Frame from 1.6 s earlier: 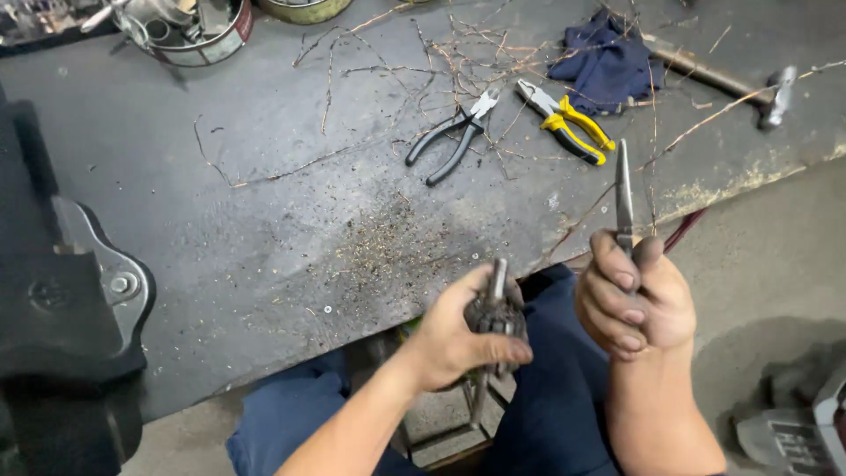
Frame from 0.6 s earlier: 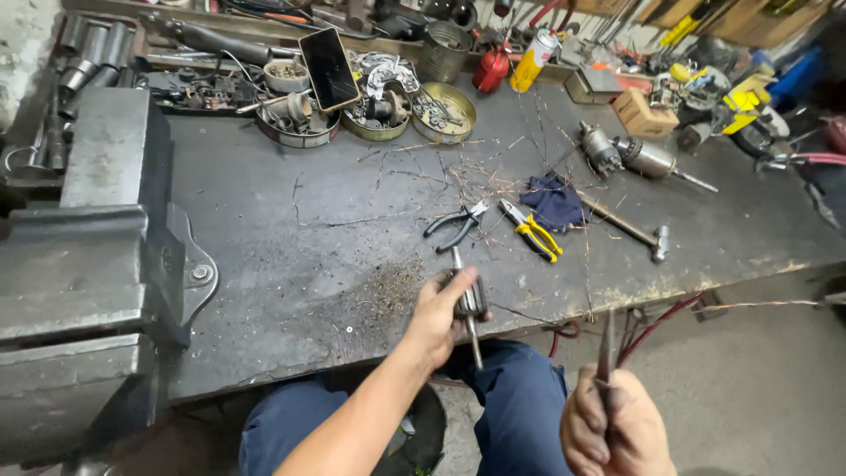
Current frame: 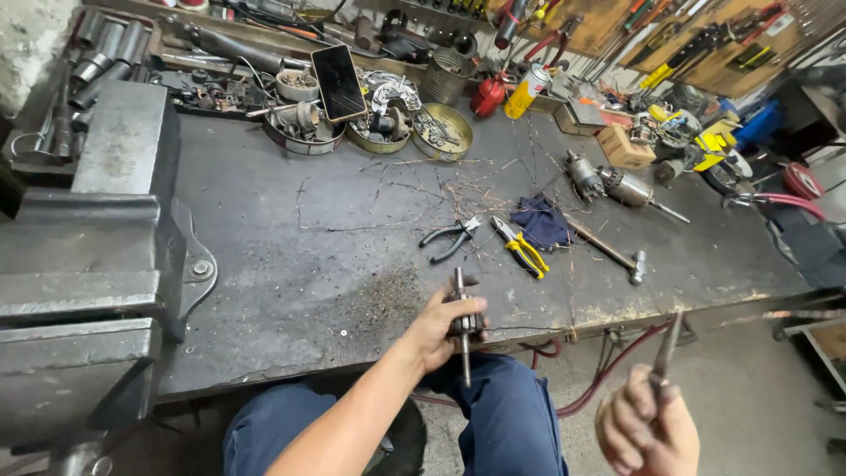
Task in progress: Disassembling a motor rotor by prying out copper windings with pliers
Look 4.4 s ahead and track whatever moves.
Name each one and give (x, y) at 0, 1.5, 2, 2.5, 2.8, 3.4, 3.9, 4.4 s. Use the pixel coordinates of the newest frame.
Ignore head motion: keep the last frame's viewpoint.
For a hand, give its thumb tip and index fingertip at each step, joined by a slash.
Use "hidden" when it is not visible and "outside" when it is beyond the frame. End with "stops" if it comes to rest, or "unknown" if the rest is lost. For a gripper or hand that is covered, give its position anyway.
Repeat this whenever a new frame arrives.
motor rotor with steel shaft: (464, 317) (393, 240) (403, 241) (434, 271) (441, 278) (382, 250) (433, 278) (431, 279)
needle-nose pliers: (660, 374) (632, 401) (636, 425) (639, 443) (497, 402) (491, 451) (478, 327) (457, 324)
long copper wire strand: (674, 317) (643, 334) (639, 372) (636, 401) (437, 367) (385, 365) (405, 372) (403, 367)
left hand: (486, 305)/(477, 284) (399, 224)/(389, 222) (426, 231)/(400, 219) (438, 255)/(438, 251) (450, 264)/(450, 266) (363, 223)/(390, 225) (451, 266)/(452, 259) (448, 266)/(452, 264)
right hand: (668, 389)/(647, 419) (611, 416)/(628, 449) unknown

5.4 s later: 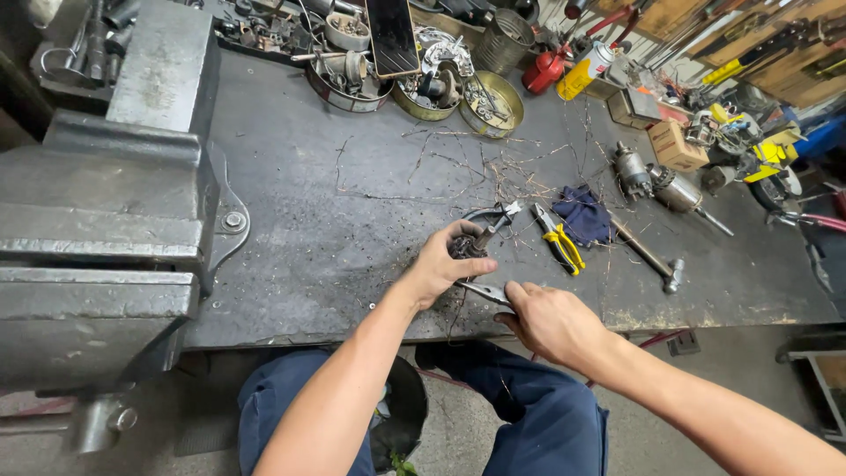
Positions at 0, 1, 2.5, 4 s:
motor rotor with steel shaft: (467, 251) (469, 252) (466, 249) (461, 269)
long copper wire strand: (459, 311) (498, 364) (452, 314) hidden
left hand: (495, 263)/(481, 235) (493, 265)/(488, 238) (489, 281)/(483, 230) (478, 244)/(469, 257)

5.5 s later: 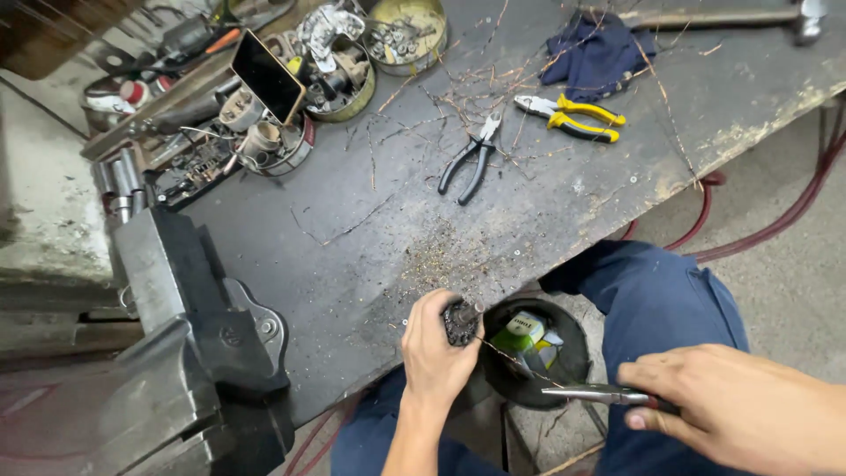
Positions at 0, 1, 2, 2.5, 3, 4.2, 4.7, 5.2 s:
motor rotor with steel shaft: (459, 321) (480, 380) (495, 382) (494, 371) (503, 365) (505, 361) (500, 358) (506, 362)
needle-nose pliers: (611, 394) (540, 417) (548, 409) (550, 418) (548, 411) (554, 397) (548, 381) (551, 396)
long copper wire strand: (522, 368) (514, 471) outside (511, 475) (521, 471) (522, 445) (508, 440) (511, 444)
left hand: (480, 316)/(456, 298) (525, 384)/(475, 352) (530, 397)/(492, 350) (540, 385)/(489, 337) (542, 404)/(514, 315) (501, 367)/(536, 347) (481, 327)/(525, 331) (491, 331)/(530, 338)
right hand: (623, 425)/(651, 418) (546, 453)/(577, 464) (557, 443)/(576, 443) (558, 453)/(562, 439) (560, 445)/(572, 440) (564, 432)/(583, 431) (545, 408)/(566, 412) (558, 427)/(571, 422)

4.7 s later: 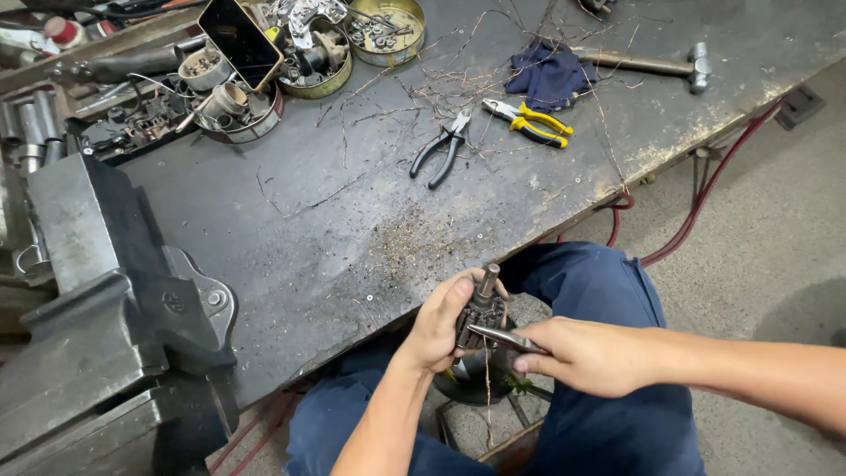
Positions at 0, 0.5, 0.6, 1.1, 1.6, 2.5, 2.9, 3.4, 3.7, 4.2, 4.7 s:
motor rotor with steel shaft: (481, 315) (487, 318) (490, 323) (479, 312) (481, 313) (479, 296) (495, 285) (510, 296) (515, 294) (544, 305) (569, 323)
needle-nose pliers: (518, 342) (522, 354) (521, 366) (508, 342) (515, 345) (514, 333) (519, 332) (526, 346) (514, 345) hidden hidden
long copper wire strand: (488, 390) (492, 392) (487, 411) (477, 383) (472, 389) (483, 398) (495, 388) (518, 381) (518, 375) (533, 401) (533, 403)
left hand: (468, 283)/(502, 293) (477, 286)/(507, 298) (480, 297)/(511, 308) (470, 276)/(498, 289) (475, 280)/(506, 295) (475, 273)/(501, 273) (523, 315)/(516, 267) (538, 338)/(532, 284) (547, 334)/(538, 285) (570, 349)/(570, 296) (588, 360)/(599, 306)
right hand: (516, 365)/(533, 370) (530, 380)/(539, 377) (531, 395)/(544, 406) (521, 361)/(518, 355) (521, 373)/(518, 387) (519, 358)/(540, 356) (532, 345)/(543, 343) (538, 369)/(550, 358) (543, 344)/(549, 340) (533, 357)/(552, 349) (538, 349)/(557, 345)

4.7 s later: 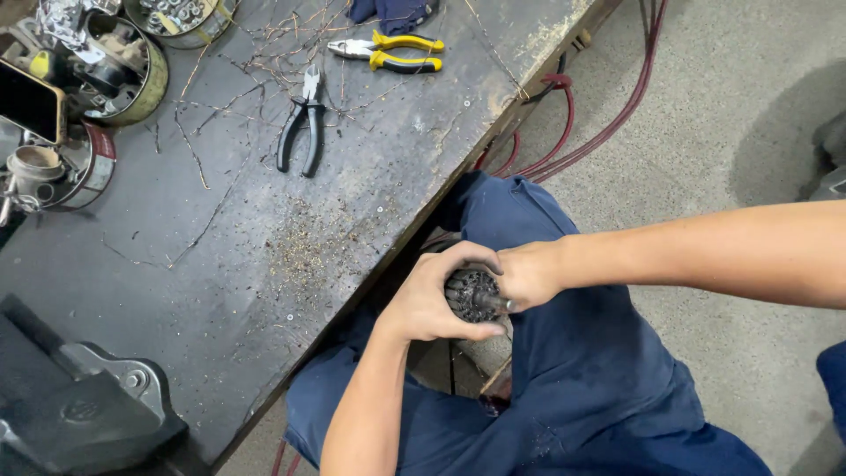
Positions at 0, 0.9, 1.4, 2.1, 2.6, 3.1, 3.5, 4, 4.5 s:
motor rotor with steel shaft: (473, 295) (407, 244) (418, 311) (462, 427) (478, 425) (469, 391) (451, 345) (411, 343) (453, 397)
needle-nose pliers: hidden (485, 279) (500, 334) (534, 341) (552, 329) (563, 342) (546, 363) (568, 328) (585, 285)
long copper wire strand: (476, 370) (472, 324) (467, 337) (504, 384) (519, 369) (514, 365) (501, 364) (513, 338) (530, 342)
left hand: (501, 329)/(500, 266) (377, 229)/(422, 228) (421, 295)/(425, 282) (492, 432)/(463, 405) (500, 422)/(462, 404) (501, 393)/(454, 370) (474, 327)/(460, 334) (393, 321)/(405, 323) (437, 389)/(442, 369)
right hand: (484, 299)/(502, 286) (490, 299)/(504, 294) (511, 346)/(519, 325) (545, 327)/(542, 311) (550, 313)/(560, 299) (568, 328)/(565, 312) (560, 353)/(560, 336) (586, 323)/(586, 307) (580, 281)/(606, 263)

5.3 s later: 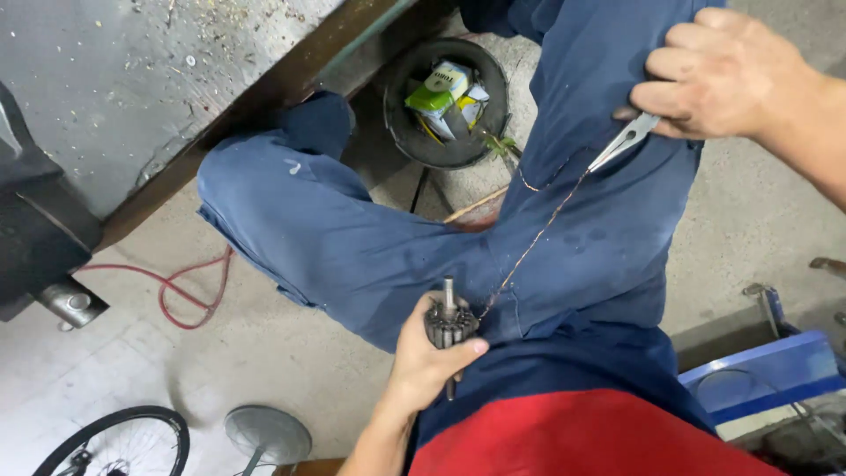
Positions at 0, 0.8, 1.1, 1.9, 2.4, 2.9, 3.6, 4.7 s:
motor rotor with steel shaft: (449, 325) (424, 379) (349, 359) (419, 341) (430, 373) (438, 375) (441, 305) (452, 318)
needle-nose pliers: (633, 134) (584, 164) (608, 103) (527, 287) (530, 356) (536, 393) (508, 335) (536, 334)
long copper wire strand: (542, 235) (508, 270) (418, 225) (525, 178) (596, 231) (611, 240) (582, 196) (582, 199)
left hand: (482, 348)/(455, 311) (453, 389)/(422, 353) (390, 355)/(357, 325) (469, 365)/(434, 309) (489, 368)/(456, 339) (495, 379)/(463, 346) (494, 360)/(462, 274) (486, 352)/(471, 295)
right hand: (618, 122)/(659, 107) (577, 141)/(608, 125) (640, 101)/(605, 63) (514, 321)/(487, 298) (537, 397)/(514, 402) (553, 437)/(541, 446) (533, 371)/(520, 395) (560, 342)/(552, 362)

